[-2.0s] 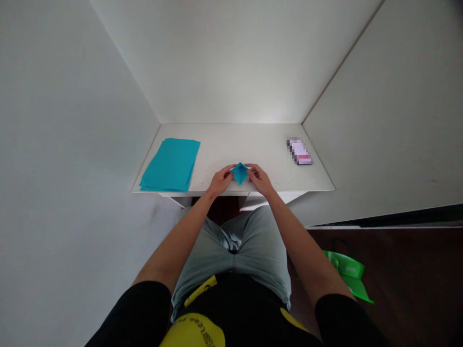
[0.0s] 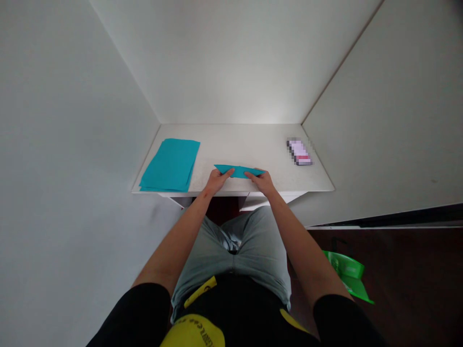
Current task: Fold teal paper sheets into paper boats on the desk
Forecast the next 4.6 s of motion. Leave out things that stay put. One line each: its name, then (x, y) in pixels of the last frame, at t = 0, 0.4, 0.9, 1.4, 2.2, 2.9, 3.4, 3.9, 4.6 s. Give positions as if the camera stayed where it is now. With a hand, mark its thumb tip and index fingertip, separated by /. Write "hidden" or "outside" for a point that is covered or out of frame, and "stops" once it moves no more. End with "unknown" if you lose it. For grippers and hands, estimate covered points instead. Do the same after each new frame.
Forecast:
teal paper boat: (239, 172) (242, 170) (237, 170) (274, 148) (277, 141) stops
teal paper sheet / boat: (171, 164) (171, 164) (171, 164) (171, 164) (171, 164) (171, 164) (187, 151) (226, 184) (234, 179)
left hand: (234, 170)/(231, 176) (229, 164)/(228, 175) (222, 161)/(222, 170) (228, 164)/(227, 167) (218, 173)/(216, 169) (182, 181)/(183, 176) (169, 156)/(169, 153) (199, 176)/(192, 173) (204, 187)/(202, 188)
right hand: (245, 173)/(252, 179) (260, 162)/(254, 175) (253, 173)/(253, 169) (277, 158)/(276, 157) unknown

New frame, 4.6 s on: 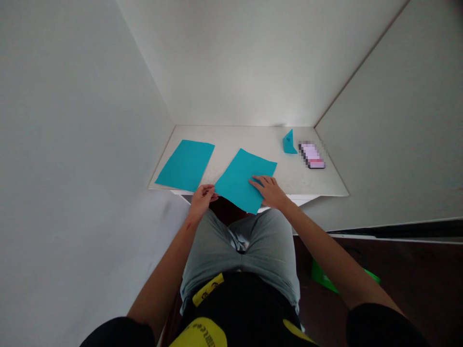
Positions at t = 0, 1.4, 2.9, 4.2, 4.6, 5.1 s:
left hand: (216, 186)/(213, 187) (244, 179)/(243, 167) (236, 181)/(234, 167) (227, 172)/(222, 175) (228, 172)/(222, 162) (229, 173)/(229, 167)
right hand: (256, 198)/(248, 181) (247, 186)/(244, 175) (299, 150)/(306, 145) (259, 168)/(261, 167) (261, 171)/(261, 167) (253, 181)/(250, 176)

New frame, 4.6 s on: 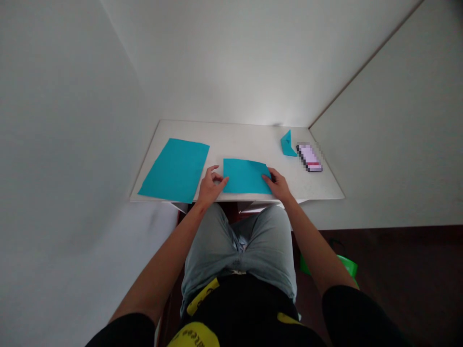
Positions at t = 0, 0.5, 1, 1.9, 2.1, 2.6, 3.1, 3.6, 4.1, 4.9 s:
teal paper sheet / boat: (247, 176) (240, 182) (244, 182) (244, 186) (243, 186) (244, 185) (245, 193) (241, 186) (244, 198) (244, 188)
left hand: (228, 178)/(219, 166) (227, 179)/(227, 172) (241, 199)/(244, 180) (238, 184)/(236, 184) (237, 185)/(239, 179) (239, 202)/(240, 186) (228, 199)/(230, 197) (225, 181)/(221, 169) (222, 204)/(228, 195) (228, 190)/(224, 176)
right hand: (263, 176)/(261, 170) (254, 186)/(250, 180) (253, 186)/(246, 182) (253, 186)/(249, 182) (253, 184)/(249, 176) (248, 201)/(248, 184) (263, 199)/(258, 196) (261, 182)/(260, 170) (266, 203)/(258, 195) (258, 181)/(254, 171)

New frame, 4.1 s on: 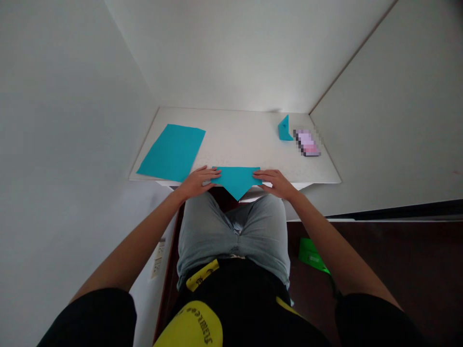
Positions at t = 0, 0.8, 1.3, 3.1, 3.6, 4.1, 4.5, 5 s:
teal paper sheet / boat: (237, 180) (239, 172) (239, 173) (240, 177) (240, 177) (241, 178) (239, 165) (236, 160)
left hand: (215, 185)/(222, 177) (222, 173)/(219, 160) (222, 174)/(219, 162) (224, 180)/(225, 173) (224, 180)/(226, 173) (224, 180)/(226, 175) (222, 168)/(222, 166) (222, 161)/(215, 161)
right hand: (259, 185)/(251, 178) (253, 166)/(249, 156) (253, 167)/(249, 157) unknown

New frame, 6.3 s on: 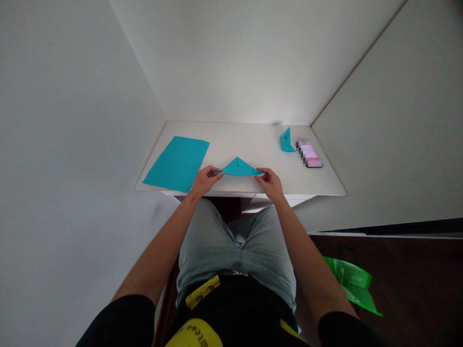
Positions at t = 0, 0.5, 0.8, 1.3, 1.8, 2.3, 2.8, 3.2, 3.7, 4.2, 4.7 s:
teal paper sheet / boat: (239, 168) (239, 170) (238, 173) (232, 175) (235, 177) (236, 181) (238, 186) (239, 189) (239, 179) (235, 166) (240, 169)
left hand: (224, 174)/(220, 172) (224, 173)/(220, 175) (224, 171)/(219, 174) (230, 181)/(222, 183) (228, 182)/(229, 179) (227, 178)/(230, 168) (233, 199)/(238, 178) (229, 196)/(236, 187) (228, 175)/(232, 172) (231, 173)/(230, 162) (242, 180)/(242, 168)
right hand: (254, 176)/(256, 170) (254, 177)/(257, 170) (253, 175)/(255, 172) (242, 173)/(236, 171) (243, 183)/(238, 176) (247, 178)/(243, 170) (244, 198)/(240, 180) (250, 190)/(244, 186) (254, 174)/(250, 173) (244, 170)/(247, 172) (239, 174)/(241, 170)

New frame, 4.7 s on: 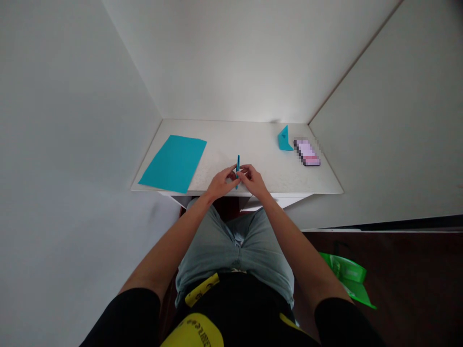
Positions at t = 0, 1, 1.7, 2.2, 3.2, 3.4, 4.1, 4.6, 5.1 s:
teal paper sheet / boat: (238, 169) (237, 172) (239, 174) (237, 170) (239, 163) (238, 166) (235, 166) (239, 171) (250, 161)
left hand: (239, 179)/(240, 167) (239, 179)/(236, 165) (232, 172)/(237, 164) (237, 175)/(234, 163) (227, 162)/(223, 163) (234, 170)/(229, 167) (220, 159)/(224, 166) (226, 161)/(227, 172) (220, 159)/(225, 159)
right hand: (237, 173)/(239, 169) (240, 172)/(240, 166) (243, 170)/(240, 164) (242, 174)/(240, 166) (254, 163)/(256, 167) (247, 169)/(254, 167) (264, 162)/(255, 162) (258, 179)/(255, 172) (267, 174)/(262, 173)

